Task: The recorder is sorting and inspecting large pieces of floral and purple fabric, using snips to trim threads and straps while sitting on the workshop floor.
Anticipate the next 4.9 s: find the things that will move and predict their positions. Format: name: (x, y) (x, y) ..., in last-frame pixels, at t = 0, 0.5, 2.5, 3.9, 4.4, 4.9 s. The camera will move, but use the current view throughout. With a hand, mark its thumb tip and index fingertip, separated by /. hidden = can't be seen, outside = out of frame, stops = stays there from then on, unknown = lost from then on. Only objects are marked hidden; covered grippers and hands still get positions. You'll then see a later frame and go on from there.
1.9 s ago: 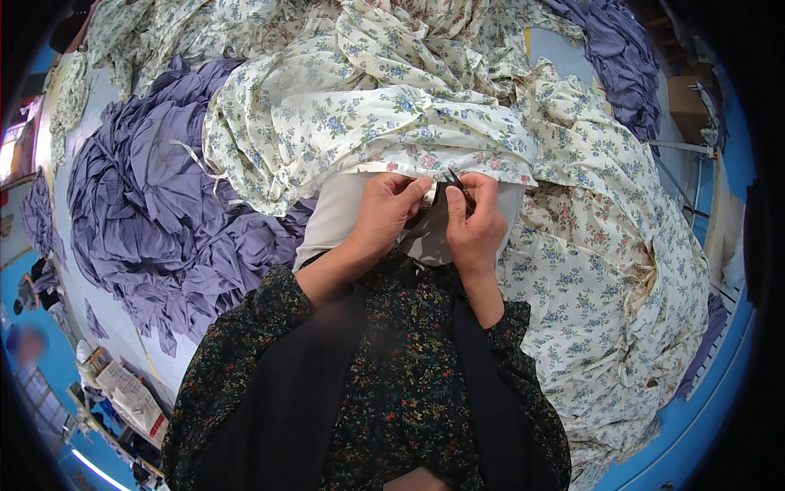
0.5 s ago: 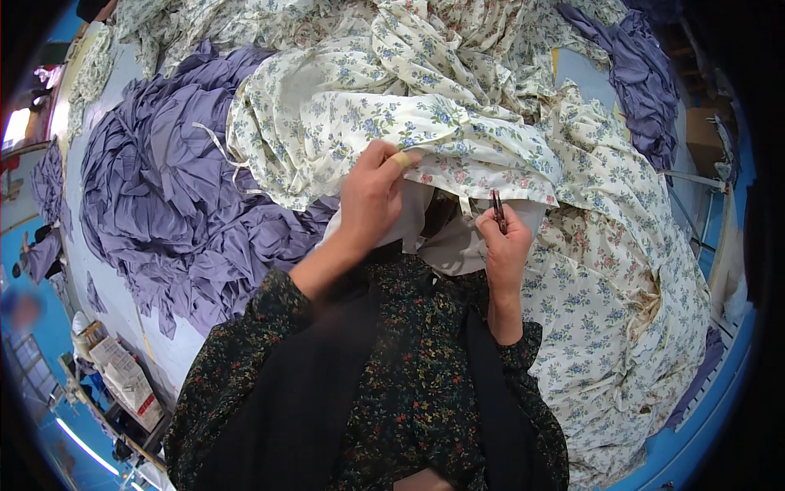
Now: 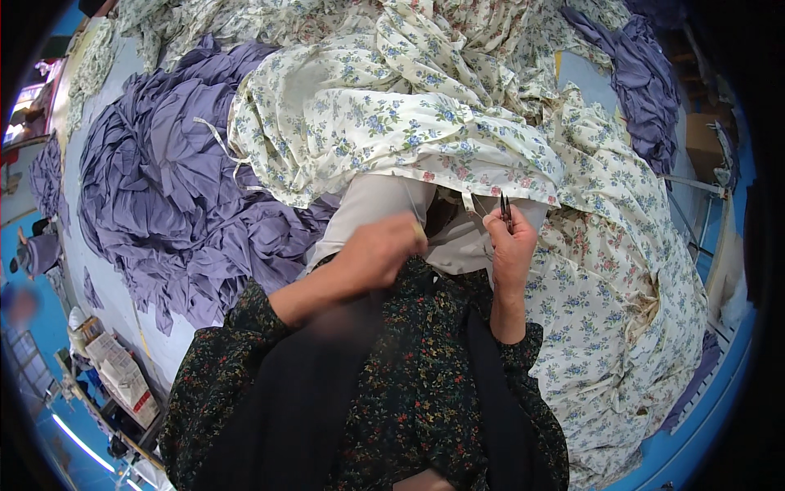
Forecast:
black thread snips: (505, 211) (507, 231) (588, 167) (487, 204) (485, 255) (476, 175)
cream floral fabric cover with tie straps: (405, 135) (406, 129) (354, 117) (399, 112) stops
left hand: (411, 243)/(414, 237) (446, 211)/(442, 209) (463, 170)/(457, 165) (440, 162)/(456, 131) (436, 163)/(456, 131) (447, 161)/(457, 132)
right hand: (489, 217)/(491, 222) (485, 236)/(487, 239) (580, 167)/(580, 134) (465, 200)/(468, 198) (472, 247)/(481, 239) (474, 178)/(486, 167)

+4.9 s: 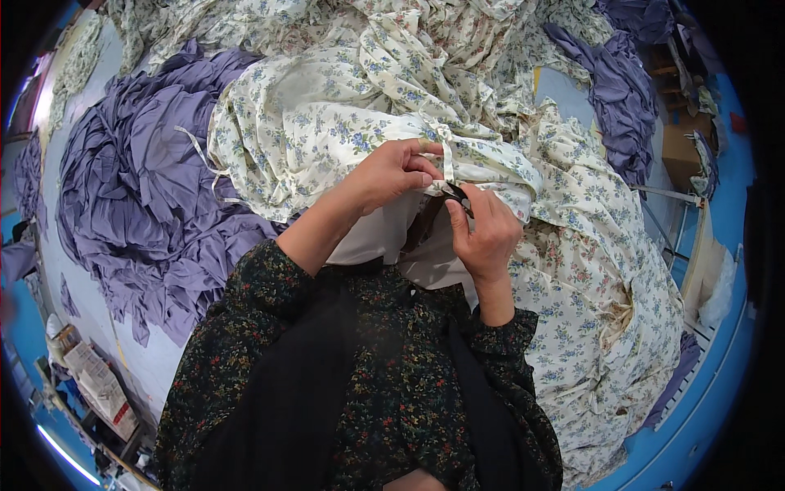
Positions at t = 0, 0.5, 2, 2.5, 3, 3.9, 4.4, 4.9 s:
black thread snips: (459, 196) (480, 205) (485, 238) (487, 217) (468, 213) (460, 243) (469, 258) (495, 257)
cream floral fabric cover with tie straps: (386, 133) (384, 130) (410, 148) (401, 150) stops
left hand: (431, 182)/(441, 153) (430, 180)/(441, 153) (445, 233)/(455, 208) (440, 239)/(443, 231) (440, 237)/(444, 227) unknown
right hand: (456, 200)/(469, 189) (462, 200)/(475, 189) (466, 233)/(465, 228) (467, 225)/(464, 226) (453, 225)/(452, 227) (459, 237)/(462, 235) (453, 257)/(448, 259) (483, 257)/(473, 257)

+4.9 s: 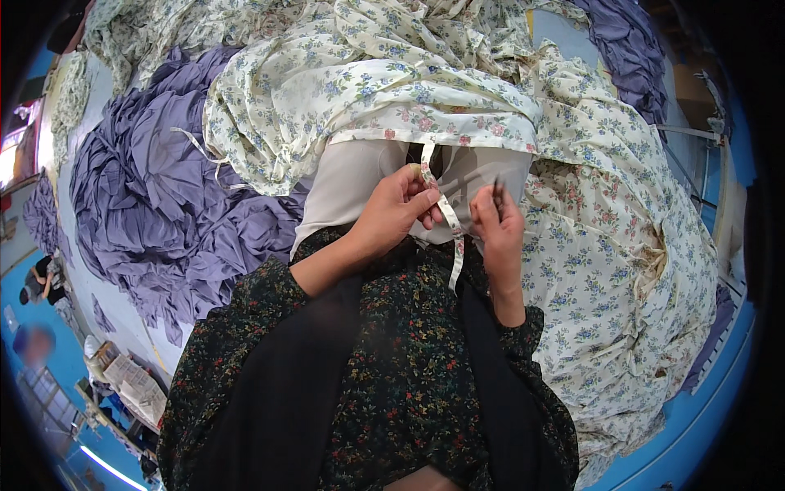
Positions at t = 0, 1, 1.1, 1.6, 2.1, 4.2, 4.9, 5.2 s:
black thread snips: (499, 196) (470, 200) (476, 192) (452, 207) (475, 213) (471, 210) (461, 210) (454, 207)
left hand: (441, 193)/(439, 192) (439, 200)/(438, 197) (438, 201)/(436, 203) (437, 194)/(438, 196) (420, 170)/(421, 175) (423, 183)/(419, 189) (435, 198)/(433, 195) (435, 198)/(431, 196)
right hand: (486, 197)/(475, 199) (452, 206)/(452, 211) (460, 201)/(457, 205) (457, 207)/(458, 207) (453, 218)/(454, 215) (449, 219)/(448, 209) (465, 209)/(462, 207) (459, 210)/(460, 209)

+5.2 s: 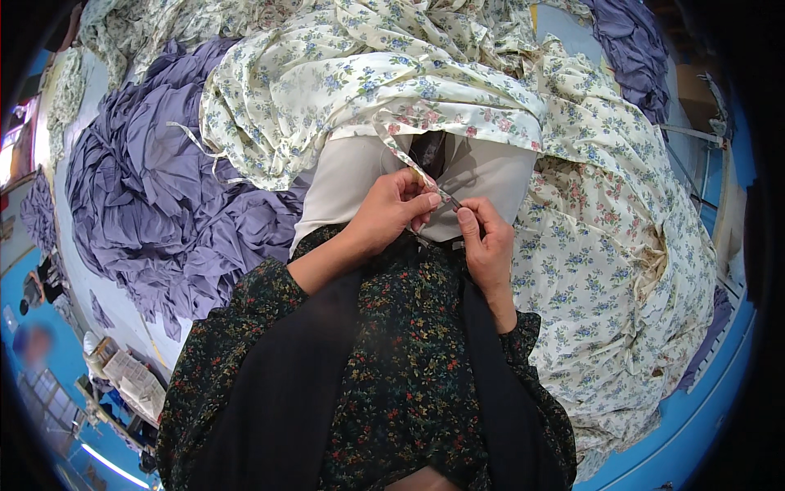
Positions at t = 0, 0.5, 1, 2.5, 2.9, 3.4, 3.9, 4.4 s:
black thread snips: (457, 206) (457, 205) (457, 206) (476, 192) (487, 225) (489, 223) (501, 185) (469, 194)
left hand: (439, 197)/(434, 194) (438, 200)/(435, 196) (438, 202)/(435, 197) (422, 236)/(446, 234) (428, 157)/(436, 170) (432, 149)/(442, 124) (433, 183)/(428, 132) (427, 174)/(425, 139)
right hand: (462, 209)/(463, 208) (463, 209)/(465, 208) (464, 211)/(467, 209) (469, 179)/(451, 180) (459, 229)/(455, 225) (463, 227)/(461, 222) (479, 191)/(474, 191) (449, 191)/(451, 184)

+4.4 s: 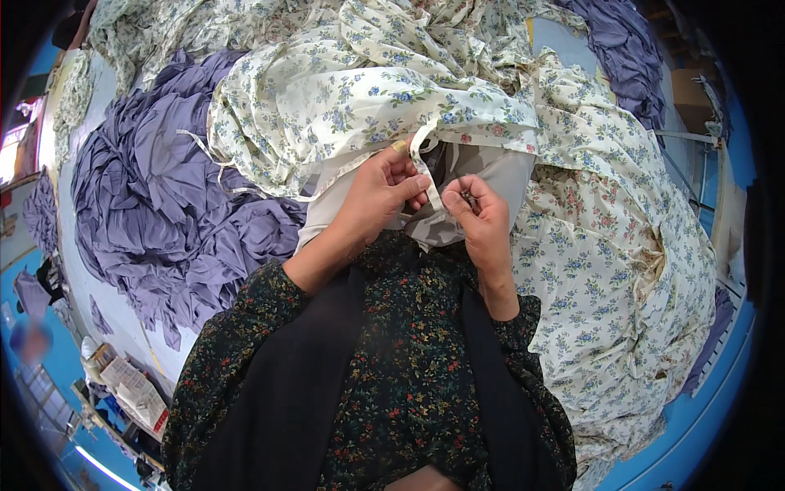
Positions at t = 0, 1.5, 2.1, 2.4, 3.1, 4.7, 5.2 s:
black thread snips: (469, 199) (501, 191) (530, 203) (566, 213) (516, 119) (515, 101) hidden
cream floral fabric cover with tie straps: (380, 103) (378, 102) (379, 92) (379, 92) (365, 96) (361, 89) (479, 48)
left hand: (429, 180)/(427, 147) (361, 151)/(368, 143) (426, 150)/(424, 149) (440, 201)/(437, 199) (290, 161)/(289, 153) (344, 174)/(344, 152) (323, 112)/(324, 93)
right hand: (450, 196)/(451, 190) (496, 174)/(500, 168) (513, 192)/(509, 188) (550, 201)/(545, 194) (514, 119)/(509, 103) (509, 96)/(512, 90) unknown

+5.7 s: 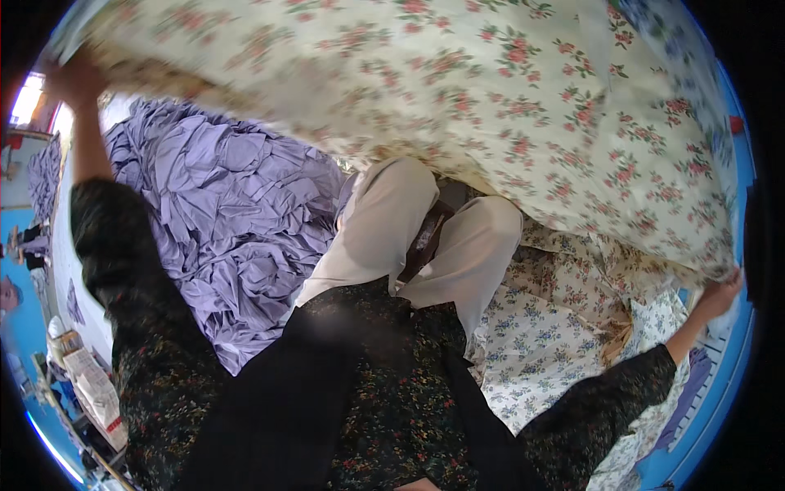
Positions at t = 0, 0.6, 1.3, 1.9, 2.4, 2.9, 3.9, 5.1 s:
black thread snips: hidden hidden (441, 244) (445, 263) (483, 219) (419, 232) (417, 231) (459, 280)
cream floral fabric cover with tie straps: (454, 92) (415, 187) (402, 186) (399, 191) (397, 180) (390, 176) (386, 173) (404, 185)
left hand: (121, 46)/(107, 44) (269, 217)/(273, 203) (410, 226)/(410, 249) (405, 232)/(403, 256) (405, 225)/(407, 220) (406, 219)/(410, 220) (403, 221)/(407, 195) (411, 226)/(434, 226)
right hand: (735, 272)/(739, 271) (567, 252)/(567, 250) (432, 246)/(446, 236) (427, 257)/(435, 256) (474, 226)/(463, 219) (418, 236)/(430, 227) (417, 234)/(426, 228) (442, 279)/(433, 278)

